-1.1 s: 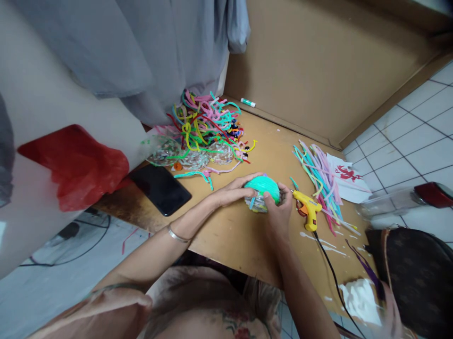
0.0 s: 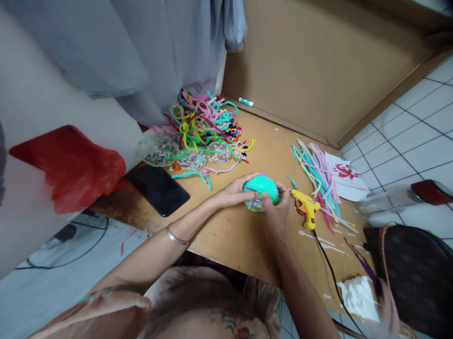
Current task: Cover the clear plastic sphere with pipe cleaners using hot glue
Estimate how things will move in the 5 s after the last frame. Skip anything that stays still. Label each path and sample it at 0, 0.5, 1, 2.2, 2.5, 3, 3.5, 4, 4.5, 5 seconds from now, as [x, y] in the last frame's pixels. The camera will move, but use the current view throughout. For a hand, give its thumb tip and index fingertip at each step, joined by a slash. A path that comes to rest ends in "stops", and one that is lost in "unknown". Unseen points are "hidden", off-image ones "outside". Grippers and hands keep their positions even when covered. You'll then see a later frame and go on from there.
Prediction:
clear plastic half-sphere wrapped in teal and green pipe cleaners: [260, 192] [261, 192] [262, 192] [267, 190] [265, 186] [258, 182] [257, 180] [264, 185] [267, 190] [268, 189]
left hand: [257, 198]/[264, 175] [258, 196]/[265, 177] [258, 196]/[265, 177] [259, 180]/[267, 176] [252, 175]/[264, 177] [246, 173]/[261, 176] [245, 172]/[260, 174] [250, 175]/[265, 178] [255, 178]/[269, 182] [256, 178]/[269, 181]
right hand: [264, 193]/[276, 185] [264, 194]/[275, 185] [265, 193]/[275, 186] [290, 191]/[291, 181] [298, 193]/[290, 197] [292, 196]/[288, 189] [278, 199]/[277, 184] [279, 200]/[281, 182] [280, 201]/[283, 185] [279, 200]/[283, 185]

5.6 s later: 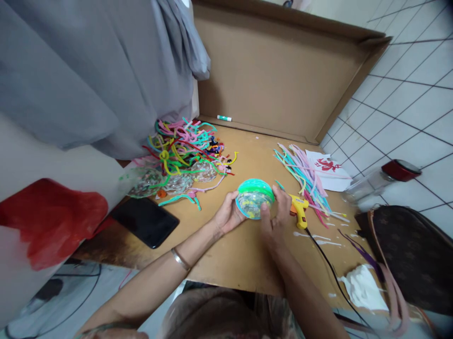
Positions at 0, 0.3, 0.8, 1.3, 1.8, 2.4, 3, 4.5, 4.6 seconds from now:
clear plastic half-sphere wrapped in teal and green pipe cleaners: [255, 199] [254, 198] [258, 198] [264, 200] [262, 200] [256, 197] [257, 196] [254, 195] [253, 195]
left hand: [241, 190]/[253, 192] [242, 189]/[252, 191] [251, 200]/[247, 186] [250, 199]/[254, 187] [254, 203]/[253, 187] [243, 196]/[248, 188] [244, 193]/[243, 184] [238, 196]/[239, 196] [239, 197]/[239, 194]
right hand: [264, 205]/[271, 187] [259, 203]/[271, 185] [253, 200]/[274, 186] [259, 198]/[282, 185] [256, 200]/[279, 184] [259, 202]/[277, 183] [256, 203]/[268, 184] stops

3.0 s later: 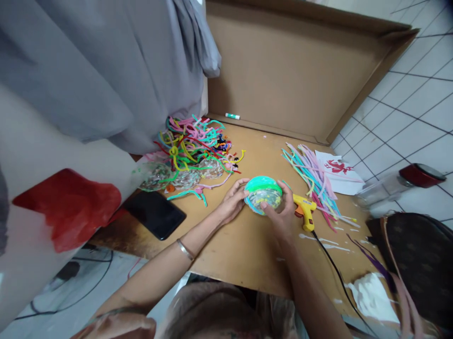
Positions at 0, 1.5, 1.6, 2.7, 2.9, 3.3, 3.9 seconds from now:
left hand: [250, 192]/[250, 183] [244, 195]/[245, 195] [245, 195]/[245, 193] [250, 196]/[246, 193] [251, 197]/[247, 194] [252, 198]/[248, 190] [253, 200]/[261, 187]
right hand: [262, 202]/[275, 183] [262, 203]/[274, 184] [261, 204]/[273, 184] [270, 200]/[270, 190] [269, 199]/[268, 190] stops

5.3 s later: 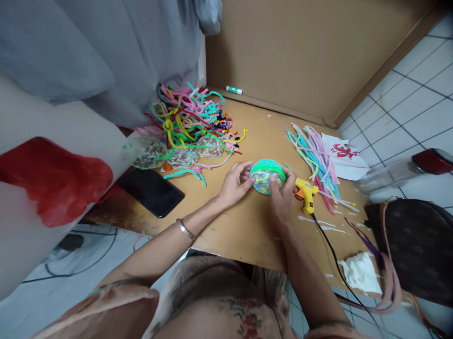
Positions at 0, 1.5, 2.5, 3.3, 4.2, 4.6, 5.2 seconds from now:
clear plastic half-sphere wrapped in teal and green pipe cleaners: [268, 177] [252, 155] [261, 167] stops
left hand: [255, 179]/[254, 164] [252, 159]/[244, 146] [263, 176]/[252, 153] [259, 180]/[255, 153] [244, 170]/[244, 158] [249, 163]/[246, 170] [247, 162]/[240, 176]
right hand: [274, 177]/[281, 168] [303, 173]/[297, 169] [279, 179]/[280, 171] [276, 180]/[278, 172] [276, 177]/[279, 183] [281, 175]/[279, 186] [284, 176]/[281, 191]

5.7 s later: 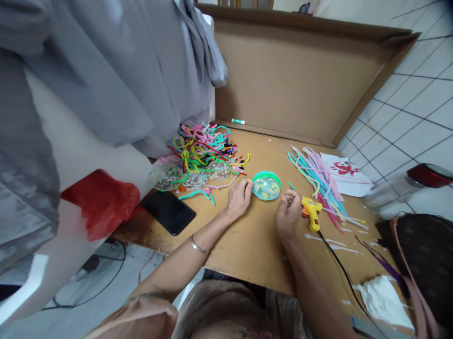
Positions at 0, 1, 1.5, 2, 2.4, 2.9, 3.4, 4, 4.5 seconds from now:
yellow pipe cleaner: hidden hidden hidden hidden [222, 155] [266, 204] [264, 235] [274, 245] [276, 224]
right hand: [285, 196]/[284, 194] [284, 195]/[283, 195] [283, 197]/[281, 194] [279, 196]/[277, 194] [276, 197]/[275, 193] [276, 205]/[272, 210] [269, 240]/[262, 239] [282, 253]/[271, 241] unknown

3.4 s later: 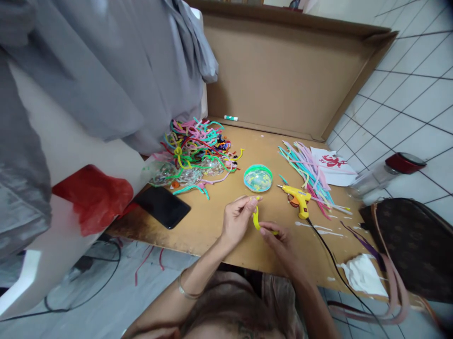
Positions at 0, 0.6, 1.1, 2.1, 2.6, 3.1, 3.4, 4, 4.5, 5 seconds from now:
yellow pipe cleaner: [256, 222] [266, 230] [268, 212] [266, 214] [250, 200] [255, 215] [258, 216] [257, 217] [255, 209] [256, 189]
left hand: [258, 200]/[263, 206] [262, 210]/[267, 211] [233, 178]/[234, 181] [198, 163]/[200, 167] [266, 209]/[265, 210] [235, 182]/[235, 181] [234, 182]/[237, 179] [234, 182]/[234, 180] [228, 170]/[226, 172] [214, 156]/[214, 163]
right hand: [261, 227]/[255, 227] [273, 237]/[264, 228] unknown

